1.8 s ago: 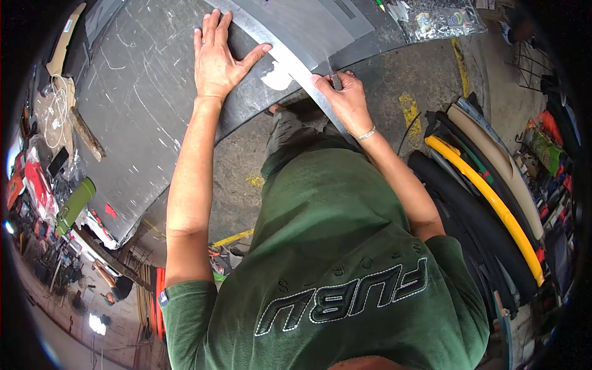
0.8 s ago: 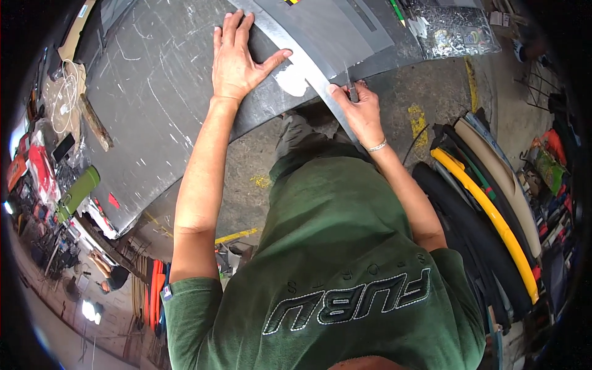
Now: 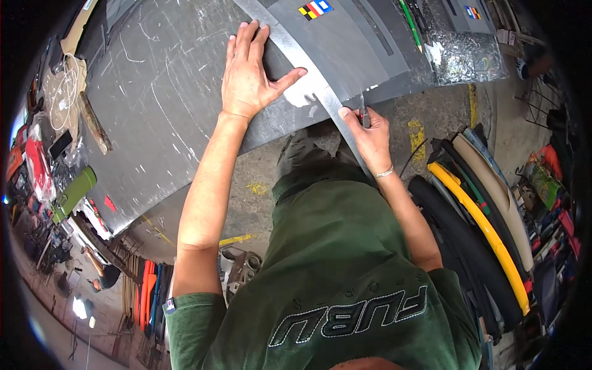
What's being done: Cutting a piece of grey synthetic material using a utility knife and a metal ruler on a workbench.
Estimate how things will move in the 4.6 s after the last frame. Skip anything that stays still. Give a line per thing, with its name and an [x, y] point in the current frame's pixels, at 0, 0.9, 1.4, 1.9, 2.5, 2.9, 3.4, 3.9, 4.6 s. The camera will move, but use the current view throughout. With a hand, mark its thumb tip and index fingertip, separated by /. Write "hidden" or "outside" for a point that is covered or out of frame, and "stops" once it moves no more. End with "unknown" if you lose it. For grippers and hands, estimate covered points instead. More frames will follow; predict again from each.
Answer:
long metal ruler: [314, 80] [318, 82] [317, 81] [320, 79] [319, 87] [300, 89] [319, 82] stops
utility knife: [364, 117] [367, 118] [367, 117] [369, 113] [353, 98] [335, 94] [353, 91] stops
right hand: [346, 110]/[350, 117] [347, 113]/[352, 122] [346, 112]/[351, 120] [348, 109]/[352, 116] [336, 98]/[337, 98] [318, 99]/[320, 99] [339, 92]/[342, 101] [338, 93]/[342, 101] [337, 94]/[338, 95]

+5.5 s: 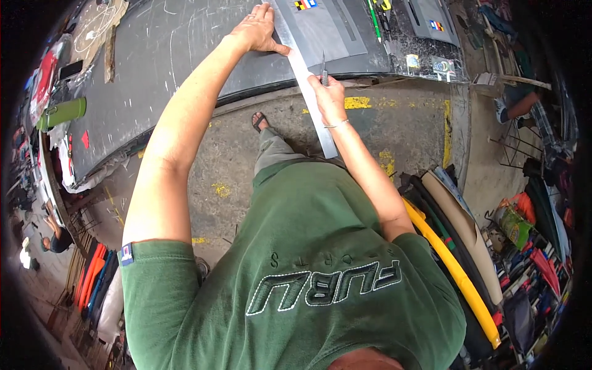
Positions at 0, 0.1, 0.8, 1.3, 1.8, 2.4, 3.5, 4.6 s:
utility knife: [325, 77] [324, 76] [382, 139] [375, 177] [343, 70] [298, 25] [292, 24] [316, 74]
left hand: [283, 56]/[266, 8] [291, 57]/[283, 2] [288, 64]/[269, 9] unknown
right hand: [310, 77]/[312, 82] [312, 74]/[313, 82] [375, 133]/[377, 141] [372, 178]/[375, 177] [341, 84]/[352, 60] [306, 37]/[303, 16] [300, 32]/[294, 13] [328, 90]/[323, 63]

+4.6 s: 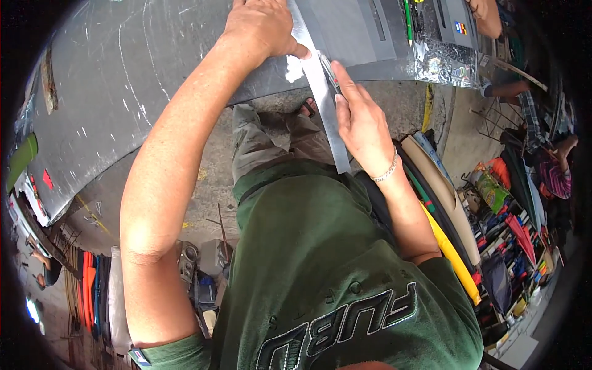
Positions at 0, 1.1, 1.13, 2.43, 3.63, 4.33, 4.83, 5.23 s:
long metal ruler: hidden [313, 67] [311, 68] [314, 73] [306, 62] [291, 45] [299, 41] [317, 13]
utility knife: [331, 77] [337, 31] [329, 29] [315, 40] outside [391, 122] [335, 92] [380, 127]
grey fabric panel with flag logo: [347, 23] [347, 23] [347, 23] [347, 23] [347, 23] [347, 23] [347, 23] [337, 31]
right hand: [345, 99]/[341, 64] outside outside outside outside [403, 124]/[402, 111] [327, 104]/[334, 97] [372, 120]/[383, 128]

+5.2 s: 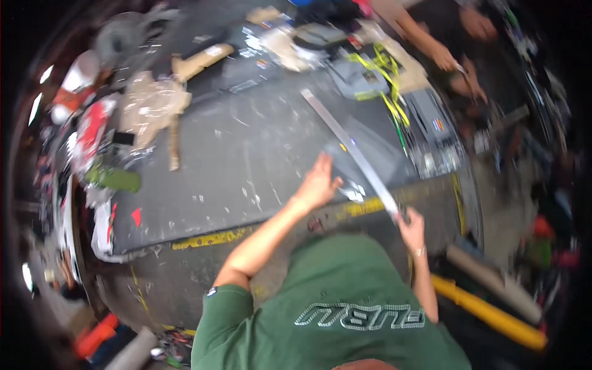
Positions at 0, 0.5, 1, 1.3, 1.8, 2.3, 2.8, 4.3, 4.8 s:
long metal ruler: [353, 151] [399, 140] [383, 152] [364, 153] [355, 165] [357, 165] [372, 162] [342, 181] [342, 179]
utility knife: [405, 216] [416, 208] [402, 208] [389, 216] [379, 217] [384, 213] [405, 222] [363, 206] [366, 204]
grey fabric panel with flag logo: [363, 157] [361, 156] [353, 155] [349, 155] [341, 155] [339, 156] [346, 151] [364, 151] [364, 151]
left hand: [343, 180]/[331, 156] [349, 173]/[357, 154] unknown
right hand: [398, 213]/[408, 217] [407, 200]/[408, 210] [391, 198]/[391, 204] [379, 210]/[383, 214] [374, 215]/[381, 220] [375, 208]/[378, 212] [393, 215]/[394, 221] [355, 202]/[359, 207] [356, 202]/[358, 205]

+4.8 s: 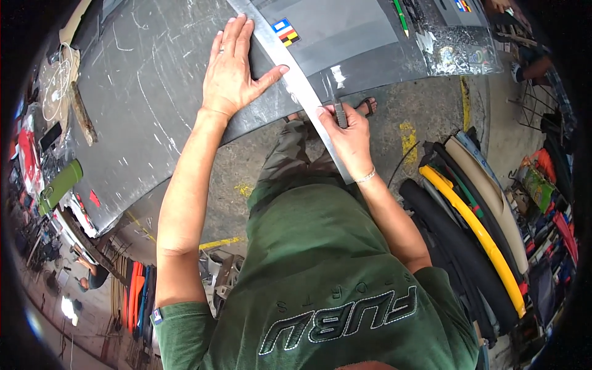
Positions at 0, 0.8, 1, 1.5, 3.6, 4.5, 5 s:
left hand: [288, 68]/[254, 21] [290, 68]/[253, 20] [290, 69]/[253, 21] [290, 71]/[255, 18] [293, 74]/[255, 19] [241, 47]/[252, 20] [291, 66]/[261, 15]

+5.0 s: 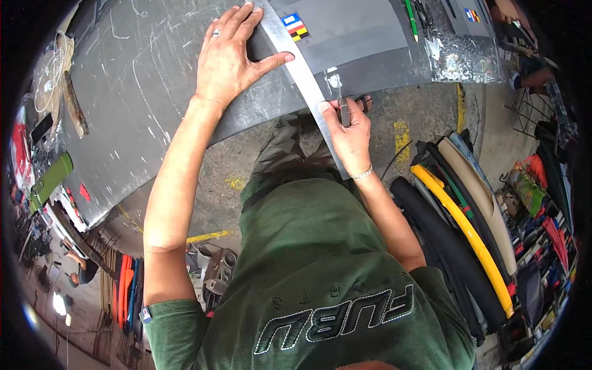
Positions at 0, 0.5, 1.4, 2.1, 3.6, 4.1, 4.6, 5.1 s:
long metal ruler: [298, 67] [302, 67] [301, 66] [304, 70] [308, 77] [309, 80] stops
utility knife: [344, 110] [348, 112] [346, 112] [348, 112] [363, 90] [328, 89] [325, 86] [324, 83]
right hand: [326, 105]/[334, 107] [328, 106]/[335, 107] [329, 106]/[339, 110] [329, 105]/[337, 108] [361, 99]/[368, 66] [342, 110]/[335, 76] [342, 110]/[333, 74] [344, 111]/[330, 72]

